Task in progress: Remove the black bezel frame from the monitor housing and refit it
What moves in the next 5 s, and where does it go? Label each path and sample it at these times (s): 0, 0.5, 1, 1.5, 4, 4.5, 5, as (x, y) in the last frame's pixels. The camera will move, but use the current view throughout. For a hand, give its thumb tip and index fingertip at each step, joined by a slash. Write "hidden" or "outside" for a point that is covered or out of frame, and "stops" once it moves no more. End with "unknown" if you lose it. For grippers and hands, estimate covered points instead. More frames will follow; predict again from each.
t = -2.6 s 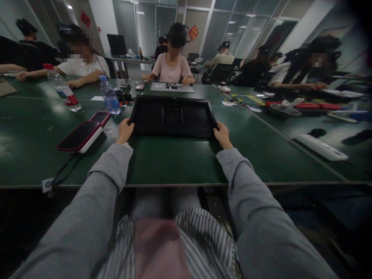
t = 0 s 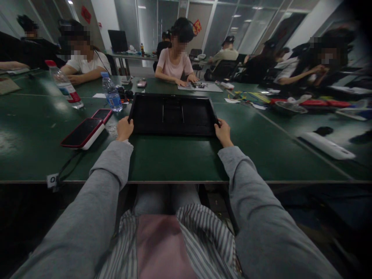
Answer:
black bezel frame: (173, 115) (174, 115) (174, 115) (174, 115) (253, 116) (261, 109) (268, 102)
black monitor housing panel: (173, 116) (174, 116) (174, 116) (174, 116) (253, 118) (264, 121) (264, 121)
right hand: (226, 123)/(227, 118) (228, 125)/(228, 119) (228, 125)/(228, 119) (227, 125)/(228, 119) (251, 122)/(253, 117) unknown

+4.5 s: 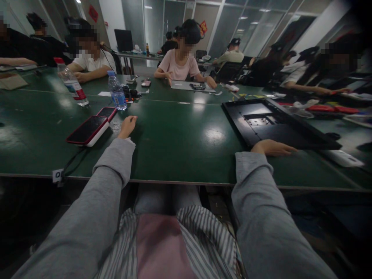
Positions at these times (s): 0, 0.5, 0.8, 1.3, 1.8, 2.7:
black bezel frame: (267, 112) (274, 105) (233, 93) (183, 105) (175, 114) (176, 122)

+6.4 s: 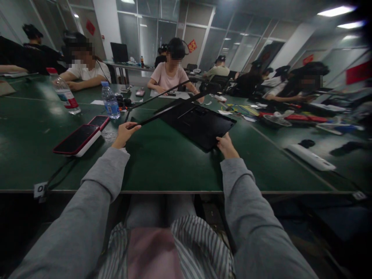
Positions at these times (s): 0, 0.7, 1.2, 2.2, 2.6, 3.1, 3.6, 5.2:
black bezel frame: hidden (175, 120) (172, 125) (171, 124) (171, 124) (172, 125) (169, 125) hidden
black monitor housing panel: (196, 122) (172, 125) (172, 127) (171, 125) (171, 126) (171, 126) (169, 127) (255, 134)
right hand: (225, 135)/(231, 127) (225, 130)/(228, 124) (223, 140)/(225, 131) (225, 136)/(224, 128) (223, 135)/(223, 130) stops

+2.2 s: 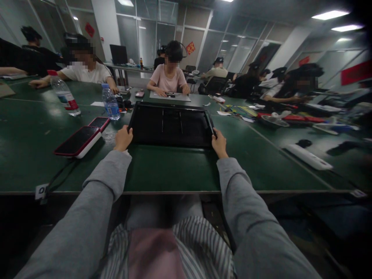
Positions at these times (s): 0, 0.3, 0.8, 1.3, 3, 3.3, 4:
black bezel frame: (171, 125) (171, 125) (172, 126) (170, 126) hidden (258, 120) (191, 106)
black monitor housing panel: (171, 126) (171, 127) (172, 127) (170, 128) (255, 134) stops
left hand: (142, 130)/(140, 128) (143, 130)/(141, 129) (144, 129)/(142, 130) (141, 129)/(138, 130) (137, 128)/(137, 128) (138, 128)/(137, 128) (140, 125)/(135, 121)

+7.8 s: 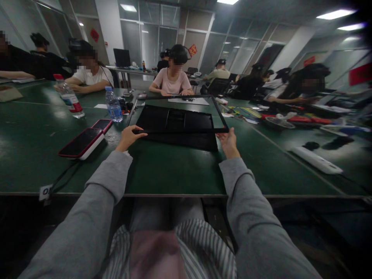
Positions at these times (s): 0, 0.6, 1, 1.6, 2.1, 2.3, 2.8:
black bezel frame: (178, 114) (176, 124) (174, 125) (171, 125) stops
left hand: (158, 134)/(153, 132) (159, 139)/(157, 136) (154, 132)/(147, 125) (142, 130)/(139, 129) stops
right hand: (239, 124)/(232, 126) (225, 136)/(224, 130) (223, 136)/(224, 132) (222, 136)/(222, 131) stops

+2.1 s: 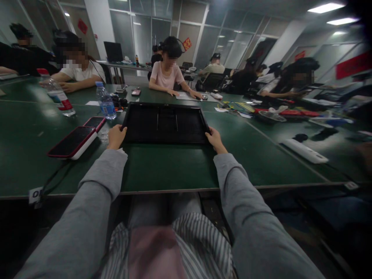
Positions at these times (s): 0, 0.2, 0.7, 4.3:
black bezel frame: (166, 123) (167, 124) (166, 124) (173, 114)
black monitor housing panel: (166, 125) (167, 125) (166, 125) (251, 131)
right hand: (215, 133)/(216, 127) (216, 133)/(217, 127) (216, 132)/(218, 127) (224, 126)/(230, 121)

